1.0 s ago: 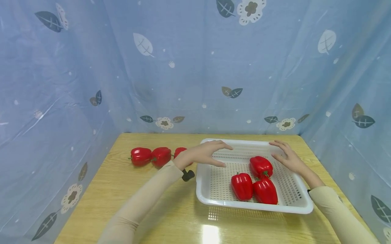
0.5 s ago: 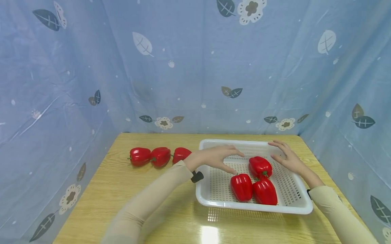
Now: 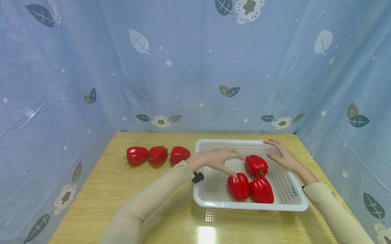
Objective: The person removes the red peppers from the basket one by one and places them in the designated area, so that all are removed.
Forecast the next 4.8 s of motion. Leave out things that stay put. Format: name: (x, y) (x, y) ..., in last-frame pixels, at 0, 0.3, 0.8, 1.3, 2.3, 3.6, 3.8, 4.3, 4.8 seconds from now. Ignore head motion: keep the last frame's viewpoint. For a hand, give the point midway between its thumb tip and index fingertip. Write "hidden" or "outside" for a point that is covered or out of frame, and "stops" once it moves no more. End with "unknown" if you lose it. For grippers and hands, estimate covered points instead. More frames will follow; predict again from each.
red bell pepper: (239, 187) (239, 187) (239, 187) (239, 187) (239, 188) (239, 179) (238, 176) (228, 168) (215, 163)
left hand: (243, 170) (246, 173) (249, 183) (248, 188) (245, 190) (244, 181) (242, 177) (231, 168) (216, 163)

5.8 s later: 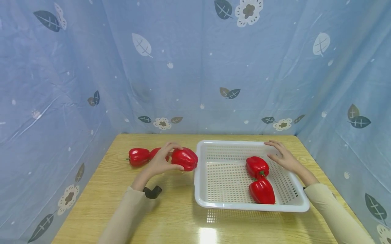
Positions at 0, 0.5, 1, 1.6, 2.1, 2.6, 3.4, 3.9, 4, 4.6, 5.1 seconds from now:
red bell pepper: (185, 159) (169, 164) (156, 171) (140, 174) (132, 175) (130, 174) (134, 172) stops
left hand: (184, 159) (170, 164) (156, 171) (139, 174) (132, 173) (130, 173) (132, 167) (146, 160) (149, 159) (165, 157) (177, 154)

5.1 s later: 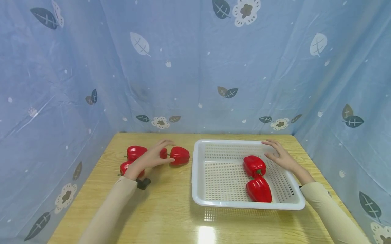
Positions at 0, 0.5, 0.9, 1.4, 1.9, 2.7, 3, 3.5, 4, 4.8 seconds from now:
left hand: (175, 153) (187, 150) (197, 147) (212, 148) (227, 150) (245, 155) (247, 156) (253, 159) (260, 163) (261, 165)

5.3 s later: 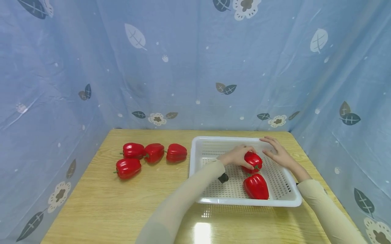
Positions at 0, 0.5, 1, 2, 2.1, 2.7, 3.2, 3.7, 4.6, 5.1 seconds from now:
red bell pepper: (252, 162) (250, 156) (248, 149) (222, 143) (219, 143) (202, 140) (189, 141) (177, 149) (160, 166) (154, 168)
left hand: (257, 162) (255, 156) (252, 149) (224, 142) (221, 142) (204, 139) (189, 141) (178, 148) (163, 165) (159, 167)

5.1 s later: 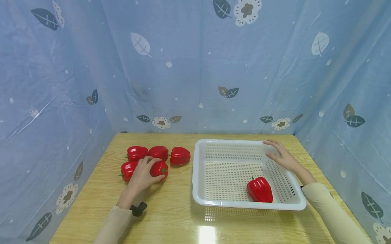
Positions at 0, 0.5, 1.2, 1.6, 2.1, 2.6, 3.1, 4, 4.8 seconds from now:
left hand: (162, 170) (166, 167) (179, 159) (189, 154) (207, 152) (225, 152) (243, 160) (266, 177) (267, 187)

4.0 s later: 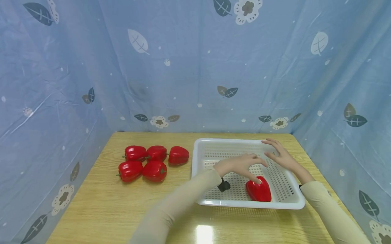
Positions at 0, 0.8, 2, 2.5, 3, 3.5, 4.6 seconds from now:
red bell pepper: (258, 189) (258, 189) (256, 184) (254, 179) (248, 172) (241, 164) (217, 156)
left hand: (266, 177) (266, 186) (261, 182) (258, 178) (251, 170) (242, 163) (216, 153)

